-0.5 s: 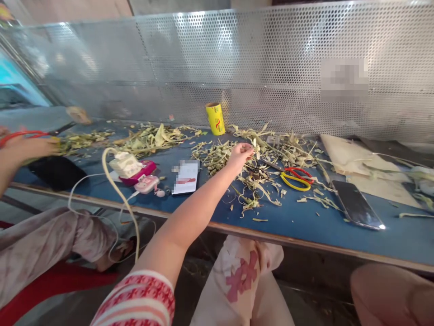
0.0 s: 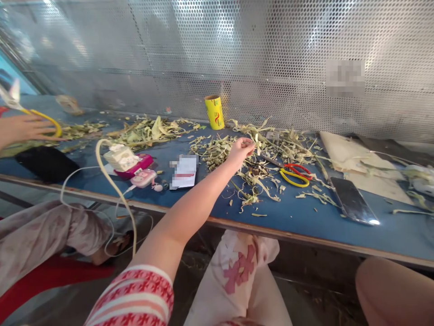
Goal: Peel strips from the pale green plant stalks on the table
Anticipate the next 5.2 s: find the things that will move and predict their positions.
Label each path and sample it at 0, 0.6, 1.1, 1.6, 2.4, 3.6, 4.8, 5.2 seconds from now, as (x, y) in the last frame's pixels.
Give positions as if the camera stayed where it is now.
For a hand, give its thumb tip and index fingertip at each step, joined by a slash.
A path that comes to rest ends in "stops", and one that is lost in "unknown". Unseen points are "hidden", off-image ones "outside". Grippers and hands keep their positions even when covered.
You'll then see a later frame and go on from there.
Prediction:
pale green plant stalk piece: (255, 143) (254, 141) (263, 148) (264, 153) (260, 150) (264, 150) (255, 146) (251, 144)
scissors with red and yellow handles: (290, 172) (290, 172) (290, 172) (290, 172) (290, 172) (290, 172) (289, 169) (286, 150)
left hand: (258, 145)/(252, 142) (253, 148)/(251, 140) (260, 152)/(259, 147) (267, 152)/(263, 154) (265, 149)/(260, 153) (269, 154)/(265, 153) (258, 147)/(255, 145) (253, 144)/(250, 143)

